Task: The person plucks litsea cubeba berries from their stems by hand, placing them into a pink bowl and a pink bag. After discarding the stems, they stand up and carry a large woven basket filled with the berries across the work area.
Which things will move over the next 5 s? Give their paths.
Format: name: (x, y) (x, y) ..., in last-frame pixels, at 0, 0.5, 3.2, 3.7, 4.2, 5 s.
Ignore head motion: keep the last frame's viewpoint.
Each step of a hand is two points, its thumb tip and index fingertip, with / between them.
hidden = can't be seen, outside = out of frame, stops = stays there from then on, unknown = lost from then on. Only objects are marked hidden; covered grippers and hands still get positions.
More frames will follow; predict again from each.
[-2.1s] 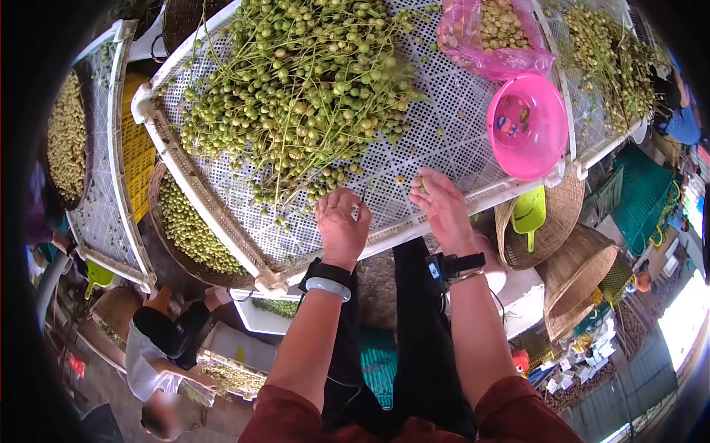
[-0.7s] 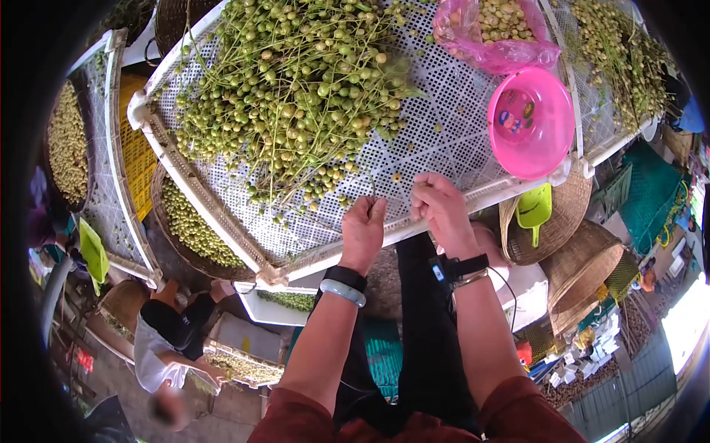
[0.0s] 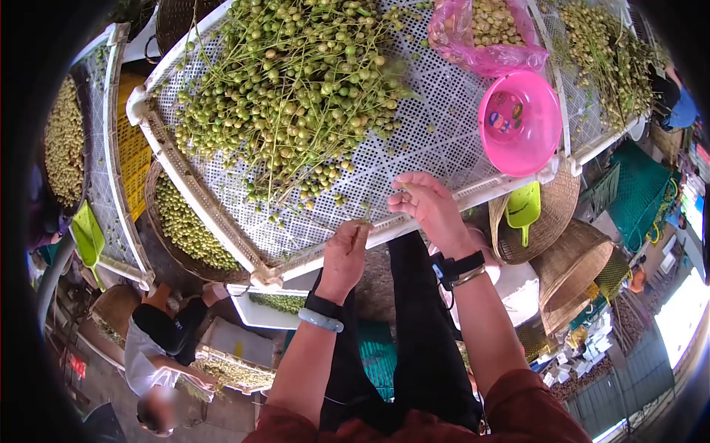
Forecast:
thin bare stem: (364, 220) (372, 260) hidden hidden hidden hidden
left hand: (366, 229)/(369, 230) (371, 266)/(370, 254) unknown
right hand: (412, 182)/(403, 182) (528, 152)/(522, 144) unknown

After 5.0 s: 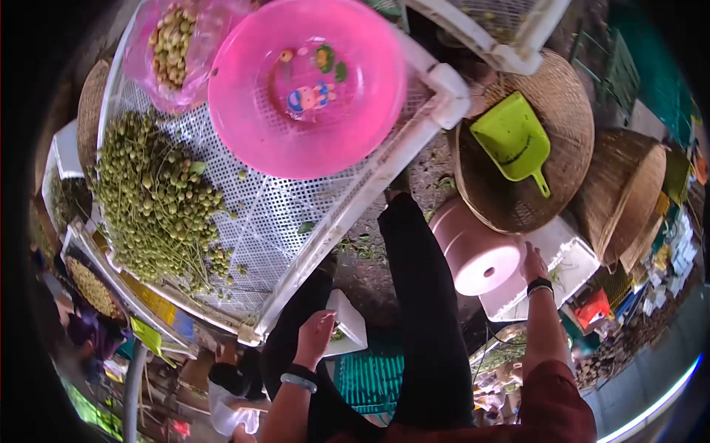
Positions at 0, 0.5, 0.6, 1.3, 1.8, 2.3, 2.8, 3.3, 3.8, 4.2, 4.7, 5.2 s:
pink plastic stool: (475, 249) (475, 249) (431, 285) (397, 280) stops
white foam box of green berries: (346, 324) (346, 324) (346, 324) (346, 324) (346, 324) (346, 324) (346, 324) (346, 324) (314, 345) (310, 337) (304, 336) (304, 336)
left hand: (330, 318)/(333, 313) (328, 270)/(324, 263) (319, 265)/(316, 258) (303, 242)/(301, 233) (285, 234)/(279, 222) (284, 224)/(277, 212) (309, 233)/(300, 220) (324, 347)/(324, 335) (342, 334)/(332, 333) (334, 315)/(336, 315) (302, 373)/(301, 378) (384, 427)/(386, 432)
right hand: (527, 262)/(526, 244) (478, 257)/(479, 243) (479, 261)/(480, 250) (254, 292)/(244, 278) (293, 290)/(286, 289) (296, 299)/(290, 299) (321, 309)/(307, 306) (330, 278)/(308, 272) (330, 274)/(307, 271) (324, 265)/(303, 264) stops

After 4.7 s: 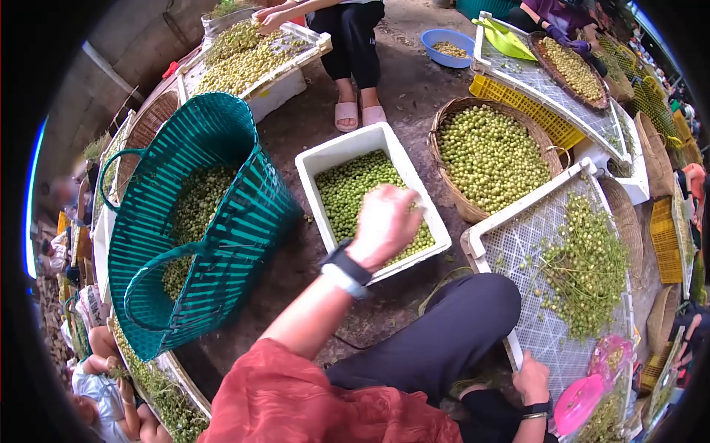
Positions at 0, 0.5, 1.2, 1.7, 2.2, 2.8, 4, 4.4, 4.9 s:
teal woven basket with handles: (197, 224) (197, 224) (190, 241) (236, 291) (375, 253) stops
sprig of litsea berries: hidden hidden hidden hidden hidden (587, 292) (600, 329) stops
handful of plucked berries: hidden hidden hidden hidden hidden hidden (608, 347) (621, 357) (612, 364)
left hand: (414, 209)/(407, 196) (141, 258)/(118, 246) (198, 336)/(200, 339) (266, 393)/(251, 399) (577, 333)/(582, 325) (589, 282)/(587, 277) (602, 322)/(597, 323) (597, 324)/(596, 321) (603, 331)/(596, 334)

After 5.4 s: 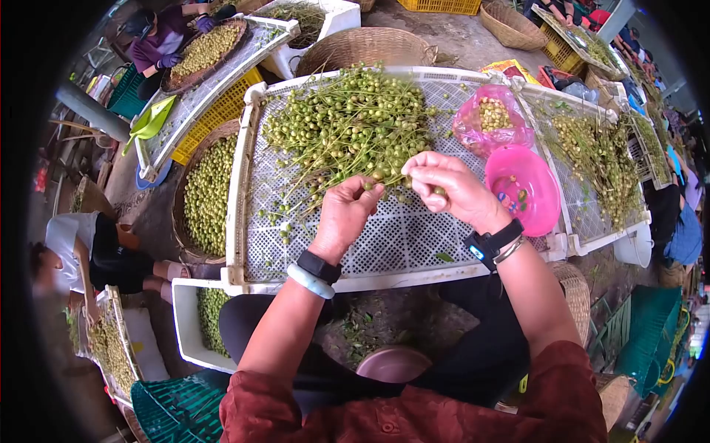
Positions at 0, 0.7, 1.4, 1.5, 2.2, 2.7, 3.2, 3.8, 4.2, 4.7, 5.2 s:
sprig of litsea berries: (388, 181) (388, 193) (389, 184) (389, 189) (387, 188) (389, 188) (388, 188) (379, 190) (375, 191) (379, 194) (384, 204)
handful of plucked berries: (437, 190) (411, 175) (413, 186) (413, 188) (415, 198) (408, 180) (409, 172) (420, 177) (394, 192) stops
left hand: (382, 189)/(381, 188) (384, 198)/(384, 194) (376, 171)/(374, 188) (373, 174)/(372, 189) (376, 176)/(381, 184) (381, 180)/(387, 189) (380, 181)/(388, 186) (367, 178)/(375, 181) (373, 179)/(382, 182) (379, 191)/(384, 199) (394, 205)/(394, 205)
right hand: (418, 169)/(412, 172) (395, 183)/(397, 182) (396, 174)/(392, 176) (399, 176)/(395, 179) (400, 179)/(397, 184) (404, 178)/(400, 175) (406, 175)/(406, 165) (420, 180)/(413, 169) (390, 200)/(395, 190) (396, 177)/(397, 177) (390, 204)/(396, 194)

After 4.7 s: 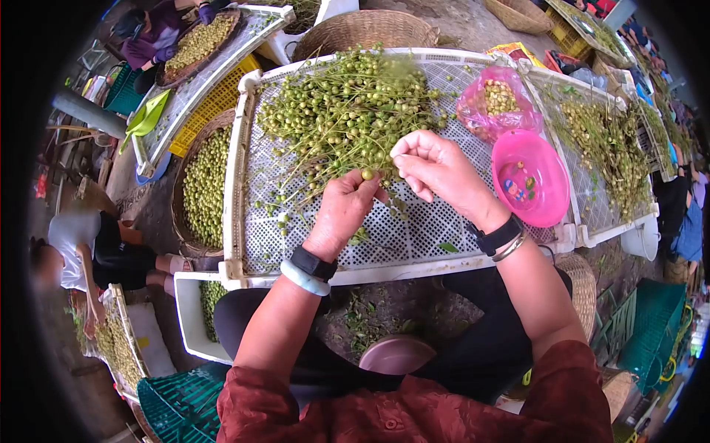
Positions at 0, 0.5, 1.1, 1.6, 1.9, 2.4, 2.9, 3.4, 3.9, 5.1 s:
handful of plucked berries: (393, 184) (393, 187) (391, 184) (389, 181) (388, 179) hidden hidden hidden (406, 181) (420, 175)
left hand: (377, 180)/(384, 188) (394, 194)/(394, 194) (394, 200)/(395, 191) (361, 159)/(381, 169) (344, 148)/(392, 161) (346, 165)/(363, 173) (367, 175)/(377, 186) (366, 181)/(364, 196) (373, 179)/(375, 188) (375, 171)/(370, 187)
right hand: (395, 165)/(396, 164) (390, 194)/(396, 183) (392, 191)/(394, 181) (391, 175)/(395, 174) (371, 189)/(373, 173) (397, 192)/(405, 195) (386, 170)/(388, 171) (392, 167)/(393, 165) (397, 168)/(395, 170) (409, 182)/(410, 179)

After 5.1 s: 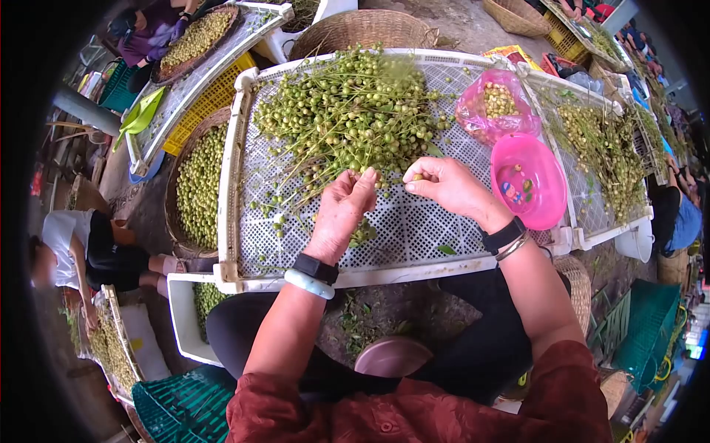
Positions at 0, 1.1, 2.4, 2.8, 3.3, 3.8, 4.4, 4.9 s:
sprig of litsea berries: (373, 183) (403, 180) (390, 174) (390, 171) (398, 174) (390, 169) (379, 181) (400, 173)
handful of plucked berries: (420, 177) (466, 155) (521, 110) hidden hidden hidden hidden hidden
left hand: (376, 174)/(371, 190) (400, 199)/(398, 193) (387, 176)/(391, 179) (386, 173)/(392, 177) (394, 178)/(398, 179) (394, 170)/(403, 169) (387, 171)/(391, 173) (404, 161)/(405, 171)
right hand: (410, 185)/(411, 182) (451, 163)/(447, 162) (523, 110)/(519, 103) (500, 127)/(509, 135) (522, 179)/(522, 178) (502, 115)/(495, 117) (394, 176)/(395, 169) (419, 164)/(418, 173)

